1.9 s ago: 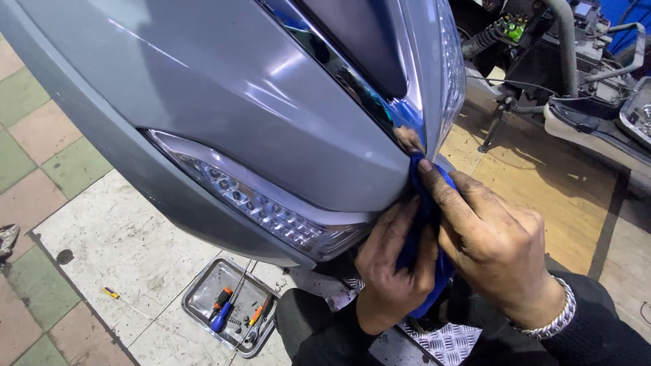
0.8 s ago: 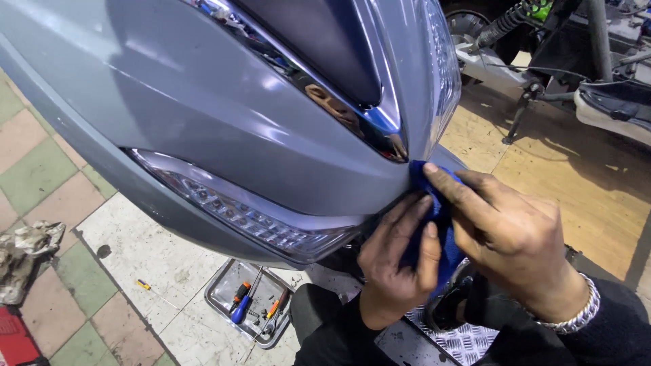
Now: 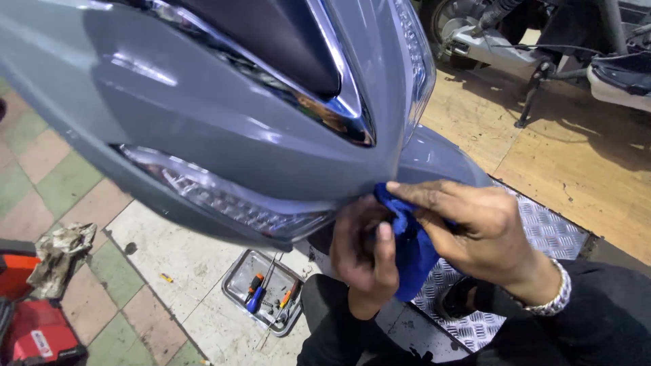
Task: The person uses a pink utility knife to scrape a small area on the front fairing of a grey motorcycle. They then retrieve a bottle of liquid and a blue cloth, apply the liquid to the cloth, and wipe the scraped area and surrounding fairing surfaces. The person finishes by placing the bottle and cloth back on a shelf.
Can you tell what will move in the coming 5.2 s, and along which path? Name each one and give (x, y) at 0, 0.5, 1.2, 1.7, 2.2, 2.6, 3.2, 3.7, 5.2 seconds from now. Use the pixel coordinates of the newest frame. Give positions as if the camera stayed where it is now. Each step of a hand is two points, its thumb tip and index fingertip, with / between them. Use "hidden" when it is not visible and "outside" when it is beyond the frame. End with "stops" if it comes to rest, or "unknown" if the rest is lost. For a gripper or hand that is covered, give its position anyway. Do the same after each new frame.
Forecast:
blue cloth: (409, 244) (425, 317) (467, 292) (459, 277) (468, 282) (461, 285) (460, 296) (459, 295) (146, 120)
left hand: (381, 230)/(370, 203) (360, 260)/(363, 260) (340, 126)/(301, 71) (324, 127)/(256, 33) (409, 104)/(414, 112) (387, 122)/(397, 117) (376, 161)/(380, 136) (349, 152)/(364, 141) (194, 17)/(141, 41)
right hand: (415, 212)/(396, 194) (453, 304)/(457, 267) (444, 261)/(428, 255) (439, 251)/(415, 242) (450, 256)/(431, 254) (447, 257)/(428, 253) (443, 262)/(423, 256) (441, 265)/(423, 260) (511, 172)/(541, 212)

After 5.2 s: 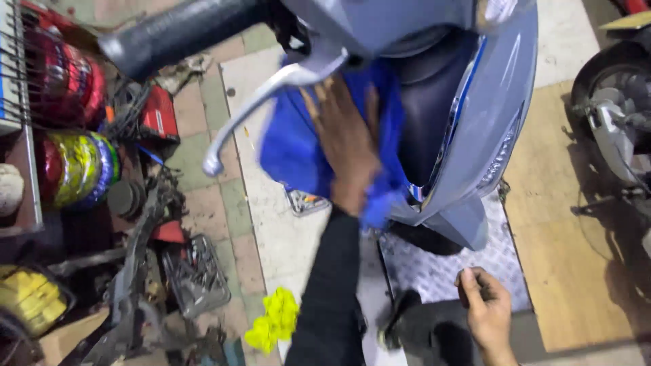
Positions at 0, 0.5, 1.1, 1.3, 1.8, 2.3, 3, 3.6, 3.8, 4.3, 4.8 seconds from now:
blue cloth: (325, 137) (359, 162) (369, 169) (372, 177) (333, 146) (338, 141) (346, 136) (432, 133) (425, 158) (415, 120) (396, 199)
left hand: (381, 103)/(347, 84) (389, 131)/(367, 129) (399, 158)/(355, 153) (408, 173)/(369, 160) (366, 123)/(339, 107) (346, 104)/(341, 104) (359, 109)/(336, 96) (489, 122)/(476, 95) (472, 156)/(460, 129) (473, 115)/(456, 83) (451, 206)/(449, 179)
right hand: (465, 269)/(461, 291) (521, 240)/(527, 269) (546, 220)/(562, 252) (544, 223)/(553, 251) (539, 235)/(547, 256) (557, 233)/(564, 254) (578, 244)/(586, 262) (588, 233)/(601, 255) (579, 235)/(591, 255) (613, 232)/(624, 251) (583, 224)/(585, 240)

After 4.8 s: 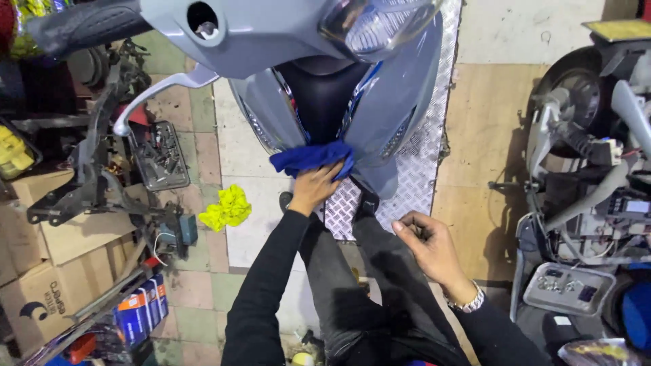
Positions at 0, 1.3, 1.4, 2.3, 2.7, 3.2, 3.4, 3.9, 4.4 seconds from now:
blue cloth: (311, 159) hidden hidden (419, 110) (315, 177) (296, 233) (272, 238) (283, 207) (267, 189)
right hand: (393, 221)/(395, 230) (385, 232)/(391, 245) (392, 237)/(397, 249) (398, 269)/(401, 278) (381, 276)/(385, 286) (318, 262)/(327, 270) (304, 247)/(313, 255) (322, 176)/(333, 169) (319, 163)/(329, 154)

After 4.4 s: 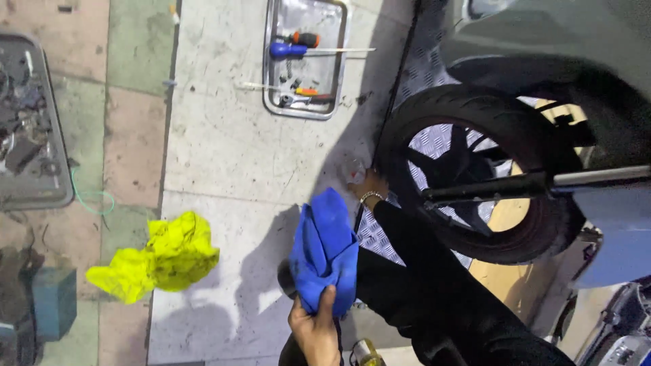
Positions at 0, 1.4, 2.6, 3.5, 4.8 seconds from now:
blue cloth: (324, 251) outside hidden hidden hidden
clear plastic bottle with white cap: (354, 171) outside hidden hidden hidden
left hand: (333, 286)/(322, 274) outside unknown
right hand: (348, 186)/(364, 174) outside unknown

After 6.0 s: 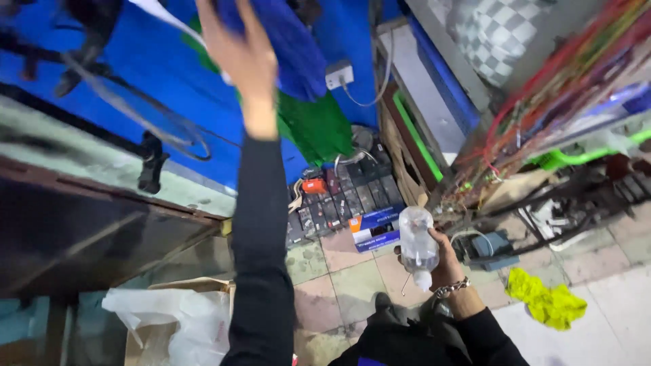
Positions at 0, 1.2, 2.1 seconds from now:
clear plastic bottle with white cap: (418, 243) outside outside
thin metal hex key: (406, 283) outside hidden
right hand: (429, 224)/(407, 229) outside outside

